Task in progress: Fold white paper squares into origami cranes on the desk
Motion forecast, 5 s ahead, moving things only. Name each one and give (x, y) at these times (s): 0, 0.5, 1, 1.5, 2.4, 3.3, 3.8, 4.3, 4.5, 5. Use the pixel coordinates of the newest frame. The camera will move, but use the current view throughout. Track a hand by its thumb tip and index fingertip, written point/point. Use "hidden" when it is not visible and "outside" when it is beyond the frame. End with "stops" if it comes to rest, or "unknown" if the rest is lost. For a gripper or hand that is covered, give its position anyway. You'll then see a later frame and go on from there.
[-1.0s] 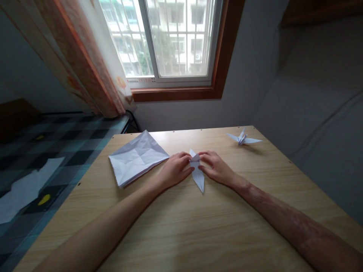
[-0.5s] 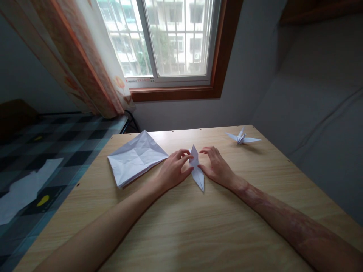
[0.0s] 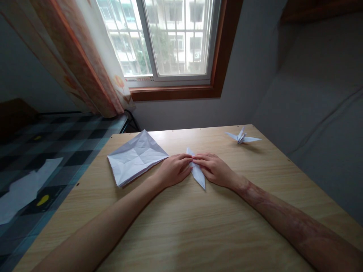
partly folded white paper crane: (196, 168) (194, 169) (195, 168) (195, 167) (196, 157) (195, 160) (195, 164) (195, 172) (196, 175) (198, 175)
left hand: (191, 167)/(195, 162) (191, 176)/(197, 163) (190, 171)/(197, 161) (191, 174)/(199, 162) (195, 157)/(195, 163) (195, 161)/(194, 166) (195, 162)/(194, 168) (195, 162)/(193, 169) (196, 162)/(191, 173) (195, 160)/(189, 170)
right hand: (201, 167)/(191, 162) (202, 175)/(191, 162) (201, 174)/(190, 164) (200, 167)/(191, 164) (198, 160)/(197, 160) (197, 160)/(199, 165) (197, 164)/(203, 172) (195, 165)/(198, 171) (196, 162)/(203, 174) (196, 161)/(201, 169)

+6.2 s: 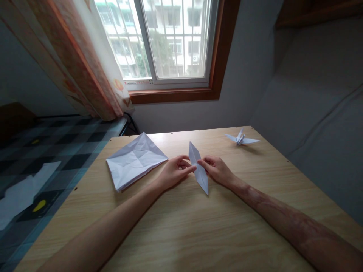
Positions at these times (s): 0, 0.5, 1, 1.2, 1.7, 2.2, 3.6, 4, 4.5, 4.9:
left hand: (199, 169)/(195, 164) (196, 166)/(192, 164) (195, 163)/(189, 164) (193, 162)/(190, 162) (194, 163)/(189, 162) (195, 166)/(187, 160) (193, 161)/(191, 159) (195, 162)/(193, 159) (195, 164)/(190, 157) (199, 169)/(196, 164)
right hand: (198, 161)/(204, 171) (198, 162)/(200, 157) (198, 164)/(198, 165) (198, 163)/(198, 164) (198, 163)/(198, 164) (197, 164)/(198, 165) stops

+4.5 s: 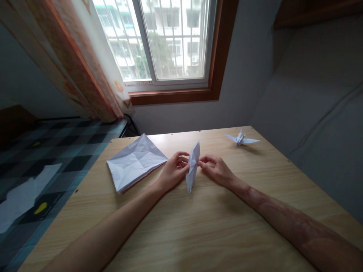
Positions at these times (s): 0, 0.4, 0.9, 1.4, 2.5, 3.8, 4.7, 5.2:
left hand: (196, 164)/(191, 158) (199, 170)/(197, 165) (198, 167)/(195, 164) (197, 166)/(194, 164) (196, 164)/(193, 168) (196, 169)/(196, 164) (196, 165)/(190, 164) (198, 167)/(192, 169)

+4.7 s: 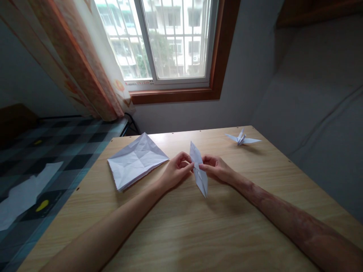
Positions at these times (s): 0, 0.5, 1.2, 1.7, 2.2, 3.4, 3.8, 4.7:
left hand: (197, 165)/(190, 163) (198, 167)/(193, 169) (199, 166)/(195, 167) (197, 163)/(194, 158) (200, 169)/(200, 166) (199, 167)/(199, 160) (194, 163)/(196, 159) (196, 165)/(190, 159)
right hand: (199, 167)/(199, 167) (197, 167)/(199, 168) (196, 168)/(198, 168) (198, 166)/(200, 156) (198, 164)/(202, 157) (198, 166)/(197, 166) (198, 166)/(193, 164) (197, 166)/(194, 157)

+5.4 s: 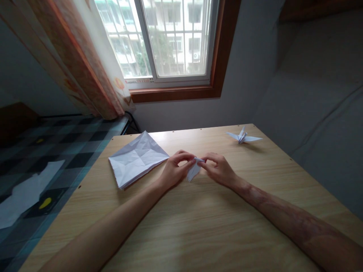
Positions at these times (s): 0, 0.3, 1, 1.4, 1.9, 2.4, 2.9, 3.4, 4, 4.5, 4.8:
partly folded white paper crane: (194, 167) (196, 168) (200, 162) (200, 162) (199, 162) (196, 167) (196, 166) (198, 167) (198, 170) (193, 169) (192, 169)
left hand: (197, 161)/(196, 161) (199, 163)/(200, 164) (203, 169)/(204, 168) (203, 171)/(203, 169) (202, 168)/(198, 175) (198, 161)/(197, 166) (199, 165)/(198, 162) (199, 165)/(195, 164) (199, 163)/(197, 163) (195, 158)/(194, 158) (196, 159)/(195, 159)
right hand: (198, 163)/(198, 165) (199, 163)/(199, 166) (202, 157)/(206, 162) (200, 161)/(203, 163) (203, 157)/(202, 164) (199, 162)/(200, 162) (201, 162)/(198, 165) (200, 164)/(203, 164) (199, 163)/(199, 162) (197, 172)/(193, 160) (194, 176)/(194, 162)

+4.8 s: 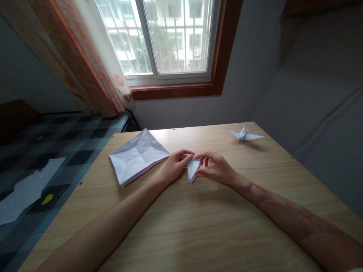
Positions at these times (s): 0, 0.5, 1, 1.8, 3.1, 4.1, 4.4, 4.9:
partly folded white paper crane: (193, 167) (195, 163) (198, 166) (196, 165) (199, 164) (197, 156) (198, 158) (198, 160)
left hand: (197, 156)/(196, 157) (193, 163)/(198, 151) (200, 161)/(195, 159) (198, 159)/(191, 157) (194, 153)/(194, 163) (200, 160)/(200, 164) (201, 161)/(201, 165) (197, 158)/(199, 164)
right hand: (194, 173)/(195, 160) (198, 164)/(197, 157) (199, 162)/(196, 159) (198, 161)/(196, 159) (202, 163)/(196, 156) (200, 159)/(201, 148) (200, 161)/(198, 160) (203, 161)/(197, 162)

